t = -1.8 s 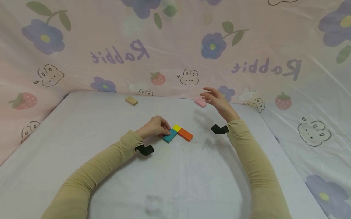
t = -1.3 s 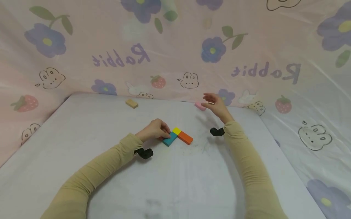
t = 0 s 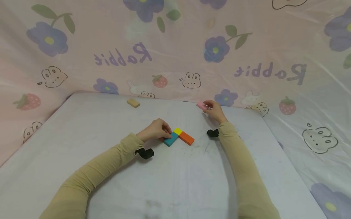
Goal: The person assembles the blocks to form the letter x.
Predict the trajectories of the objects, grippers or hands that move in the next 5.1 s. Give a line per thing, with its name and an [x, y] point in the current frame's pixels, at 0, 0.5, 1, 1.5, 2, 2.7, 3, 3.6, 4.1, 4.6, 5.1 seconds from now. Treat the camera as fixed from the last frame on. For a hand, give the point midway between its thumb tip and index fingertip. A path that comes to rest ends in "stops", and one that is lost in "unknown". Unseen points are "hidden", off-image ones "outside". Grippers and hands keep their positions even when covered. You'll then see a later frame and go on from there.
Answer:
pink rectangular block: [202, 106] [202, 106] [202, 107] [202, 110] [201, 110] [200, 112] [199, 112] [197, 113] [193, 116] [187, 121] [185, 124]
right hand: [206, 107] [206, 105] [206, 107] [205, 109] [203, 110] [202, 111] [201, 112] [197, 113] [192, 117] [186, 121] [186, 124]

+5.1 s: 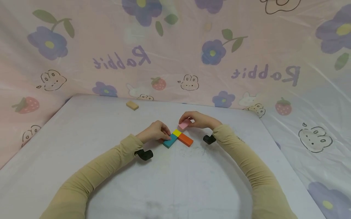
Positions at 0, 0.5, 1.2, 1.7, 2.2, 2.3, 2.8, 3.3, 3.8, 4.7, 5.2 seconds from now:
right hand: [185, 125] [183, 127] [183, 128] [183, 128] [183, 129] [183, 129] [183, 128] [183, 128] [184, 120] [187, 118] [188, 122]

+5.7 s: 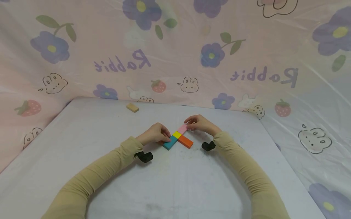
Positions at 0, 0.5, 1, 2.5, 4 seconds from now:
left hand: [171, 140] [171, 140] [172, 140] [171, 136] [154, 118]

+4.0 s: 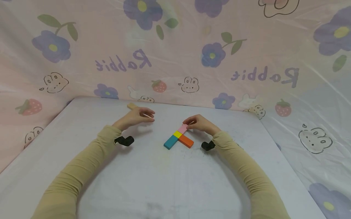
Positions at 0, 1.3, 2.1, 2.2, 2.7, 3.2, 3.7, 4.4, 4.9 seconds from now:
tan wooden rectangular block: [131, 106] [131, 106] [131, 106] [131, 106] [131, 106] [134, 107] [135, 108] [137, 110] [137, 111]
left hand: [155, 117] [145, 114] [138, 108] [137, 108] [138, 107] [137, 108] [138, 108] [139, 110] [139, 112]

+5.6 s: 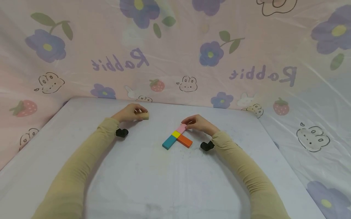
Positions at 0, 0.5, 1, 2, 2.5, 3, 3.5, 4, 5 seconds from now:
tan wooden rectangular block: [143, 116] [148, 117] [154, 120] [163, 127] [165, 129] [167, 130] stops
left hand: [145, 116] [150, 117] [155, 120] [165, 128] [168, 129] [169, 131] stops

